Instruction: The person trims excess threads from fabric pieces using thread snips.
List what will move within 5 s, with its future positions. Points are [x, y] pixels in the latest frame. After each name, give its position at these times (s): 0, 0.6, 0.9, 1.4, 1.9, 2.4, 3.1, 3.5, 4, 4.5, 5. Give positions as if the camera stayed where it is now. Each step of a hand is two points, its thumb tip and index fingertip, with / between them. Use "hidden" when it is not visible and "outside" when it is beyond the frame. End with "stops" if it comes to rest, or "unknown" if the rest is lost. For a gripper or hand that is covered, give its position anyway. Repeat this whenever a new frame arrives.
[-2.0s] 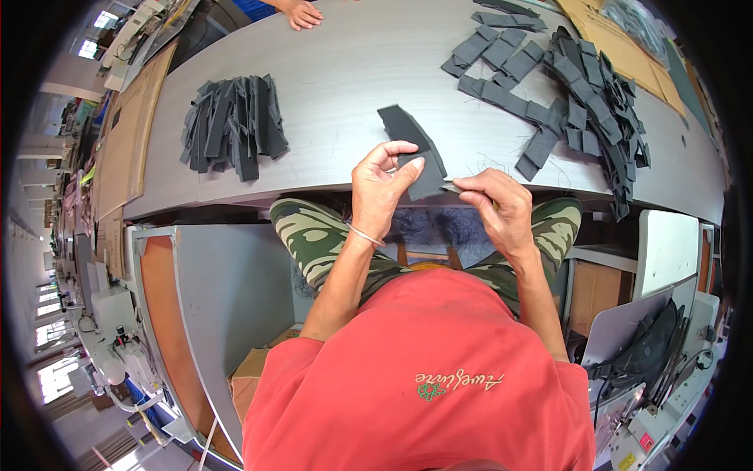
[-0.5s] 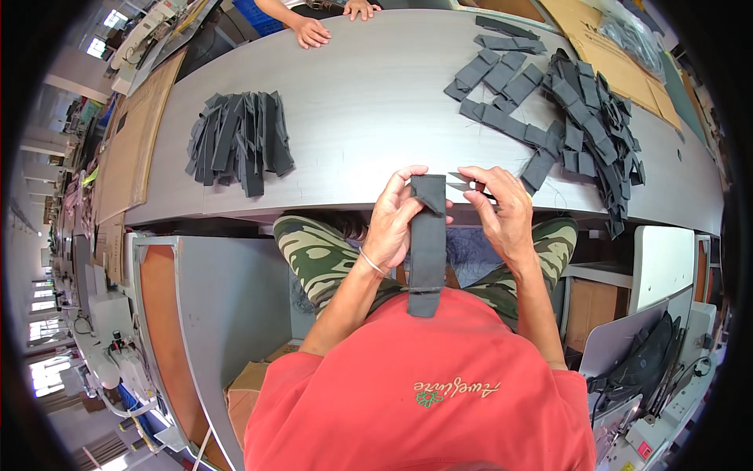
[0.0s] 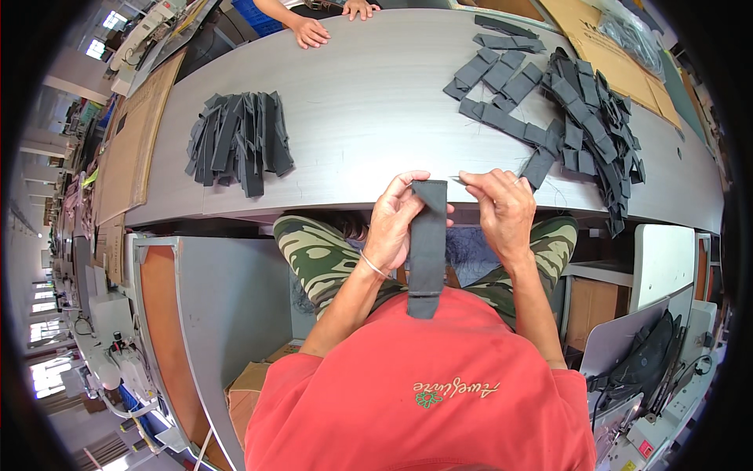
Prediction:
dark gray fabric strip: [427, 244] [419, 247] [415, 249] [417, 255] [416, 249] [419, 256] [445, 221] [444, 217] [448, 202] [436, 174] [426, 196]
thread snips with yellow-green cord: [464, 181] [441, 222] [452, 216] [416, 231] [449, 208] [441, 236] [498, 187] [509, 191] [502, 195] [477, 211] [444, 249]
left hand: [424, 194]/[427, 175] [409, 184]/[408, 197] [401, 185]/[398, 204] [408, 188]/[401, 206] [405, 190]/[400, 207] [413, 195]/[403, 213] [430, 217]/[445, 215] [442, 240]/[447, 200] [434, 219]/[443, 178] [437, 202]/[424, 162] [419, 181]/[427, 175]
right hand: [469, 189]/[465, 177] [446, 230]/[441, 213] [454, 226]/[452, 212] [420, 237]/[419, 223] [438, 217]/[438, 197] [421, 231]/[422, 227] [466, 182]/[463, 182] [479, 192]/[472, 185] [471, 193]/[466, 192] [447, 211]/[440, 207] [426, 255]/[416, 255]

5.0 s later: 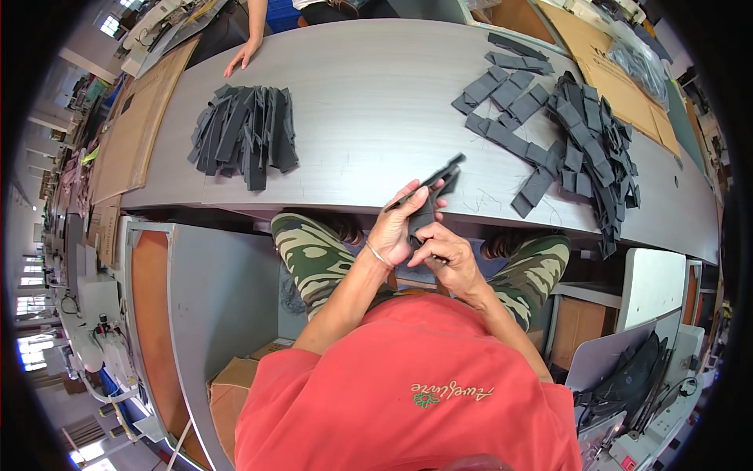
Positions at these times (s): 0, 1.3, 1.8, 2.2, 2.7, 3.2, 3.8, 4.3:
dark gray fabric strip: [428, 205] [418, 179] [412, 180] [410, 179] [411, 184] [410, 187] [416, 209] [410, 238]
thread snips with yellow-green cord: [441, 258] [470, 226] [464, 204] [460, 206] [445, 195] [441, 195] [458, 192] [430, 186]
left hand: [423, 190]/[431, 185] [423, 189]/[404, 157] [425, 203]/[390, 159] [423, 204]/[384, 162] [429, 212]/[391, 167] [427, 211]/[393, 171] [411, 186]/[399, 159] [418, 217]/[417, 199]
right hand: [423, 262]/[414, 262] [467, 230]/[467, 216] [468, 213]/[465, 196] [471, 212]/[466, 198] [447, 201]/[450, 189] [449, 201]/[447, 194] [463, 199]/[455, 183] [439, 193]/[433, 178]

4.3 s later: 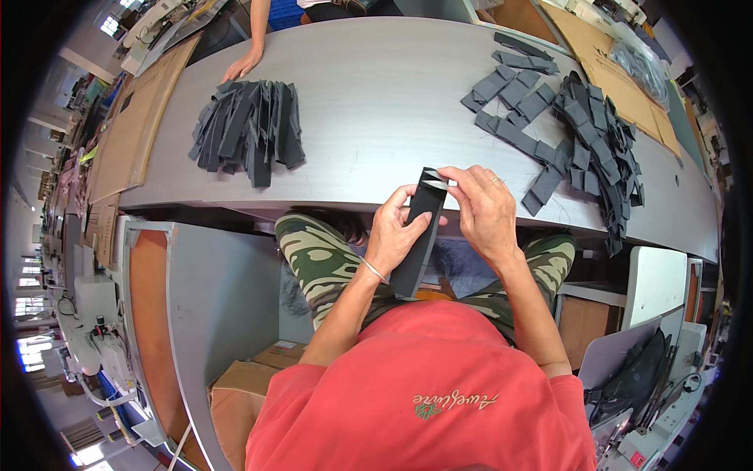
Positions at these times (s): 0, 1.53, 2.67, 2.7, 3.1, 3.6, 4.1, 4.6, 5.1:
dark gray fabric strip: [421, 235] [457, 248] [423, 250] [424, 255] [433, 248] [440, 236] [457, 202] [456, 223] [460, 223]
thread snips with yellow-green cord: [444, 181] [494, 218] [448, 234] [449, 235] [452, 241] [460, 241] [505, 231] [481, 238] [506, 244]
left hand: [429, 214]/[428, 195] [448, 223]/[463, 214] [431, 214]/[433, 207] [428, 217]/[430, 209] [435, 216]/[438, 210] [439, 216]/[444, 208] [458, 186]/[463, 176] [461, 202]/[464, 189] [464, 205]/[465, 192]
right hand: [452, 188]/[446, 173] [478, 221]/[477, 226] [445, 232]/[443, 226] [442, 235]/[440, 230] [454, 238]/[450, 233] [459, 237]/[459, 237] [482, 221]/[488, 207] [468, 228]/[473, 221] [483, 234]/[491, 222]

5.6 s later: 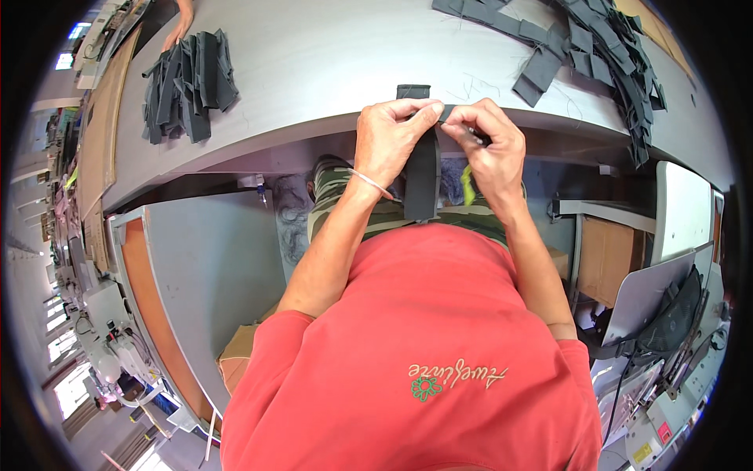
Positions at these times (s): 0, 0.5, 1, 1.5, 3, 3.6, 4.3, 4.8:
dark gray fabric strip: [424, 151] [417, 131] [422, 121] [436, 111] [430, 110] [424, 114] [431, 119] [445, 133]
thread snips with yellow-green cord: [478, 135] [487, 122] [467, 124] [493, 114] [473, 127] [462, 119] [439, 123] [487, 129]
left hand: [434, 109]/[432, 103] [423, 97]/[420, 89] [428, 99]/[423, 87] [434, 100]/[432, 81] [453, 129]/[428, 61] [450, 131]/[420, 62] [452, 146]/[433, 67] [459, 159]/[433, 78]
right hand: [451, 129]/[453, 119] [470, 126]/[472, 99] [466, 131]/[459, 110] [500, 117]/[480, 96] [478, 130]/[469, 110] [471, 122]/[463, 106] [451, 123]/[445, 110] [462, 125]/[470, 98]

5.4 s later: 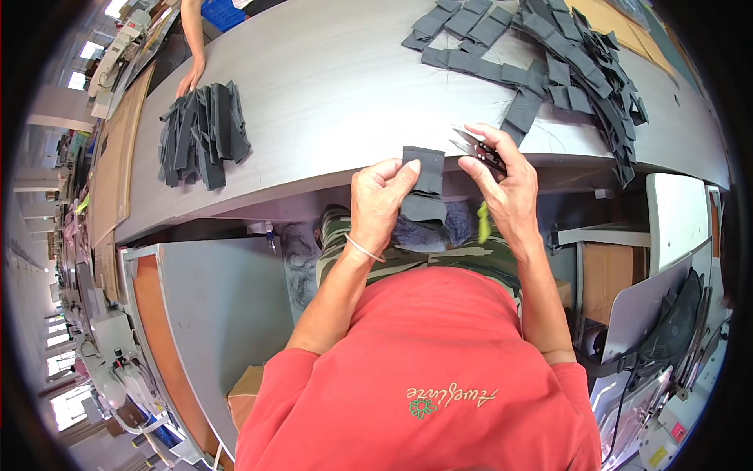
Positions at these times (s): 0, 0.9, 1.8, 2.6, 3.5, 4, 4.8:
dark gray fabric strip: [424, 184] [422, 187] [395, 131] [408, 150] [417, 150] [406, 154] [410, 155]
thread snips with yellow-green cord: [482, 152] [466, 156] [485, 152] [442, 184] [438, 186] [461, 232] [457, 192]
left hand: [418, 160]/[423, 180] [414, 164]/[418, 186] [415, 186]/[431, 159] [411, 173]/[405, 170] [417, 186]/[414, 163] [406, 172]/[390, 152] [413, 173]/[413, 158]
right hand: [462, 155]/[471, 133] [460, 166]/[462, 149] [476, 164]/[476, 139] [448, 189]/[446, 177] [439, 192]/[437, 178] [449, 245]/[444, 245] [439, 197]/[439, 178]

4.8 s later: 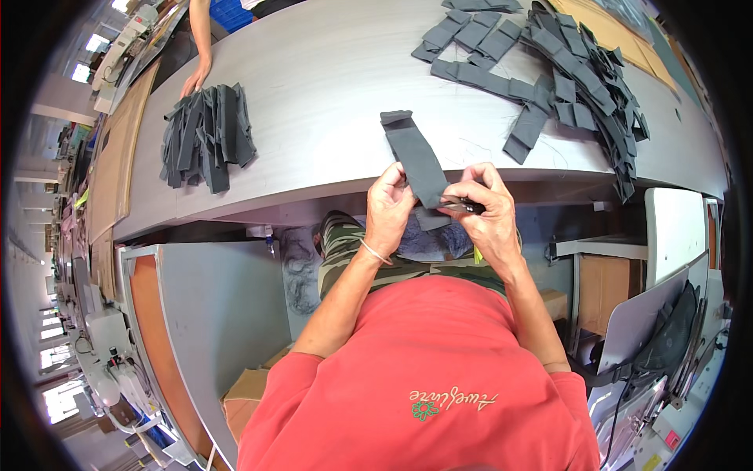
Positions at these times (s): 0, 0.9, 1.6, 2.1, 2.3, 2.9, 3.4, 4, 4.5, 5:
dark gray fabric strip: [419, 167] [438, 160] [438, 148] [440, 145] [432, 141] [443, 153] [443, 153] [445, 154] [442, 154] [439, 145]
thread snips with yellow-green cord: [464, 206] [468, 179] [491, 183] [468, 178] [465, 176] [481, 176] [473, 172] [473, 172] [472, 167] hidden
left hand: [421, 185]/[422, 170] [439, 201]/[439, 174] [454, 215]/[449, 188] [448, 158]/[435, 128] [444, 148]/[427, 119] [448, 150]/[433, 137] [447, 149]/[432, 137] [447, 148]/[432, 137] [444, 152]/[433, 133] [446, 155]/[433, 134]
right hand: [446, 210]/[447, 191] [471, 186]/[468, 171] [468, 176]/[478, 143] [450, 184]/[449, 157] [445, 174]/[445, 160] [484, 180]/[484, 169] [480, 179]/[477, 171] [480, 178]/[478, 170] [477, 175]/[478, 166] [457, 176]/[454, 169]

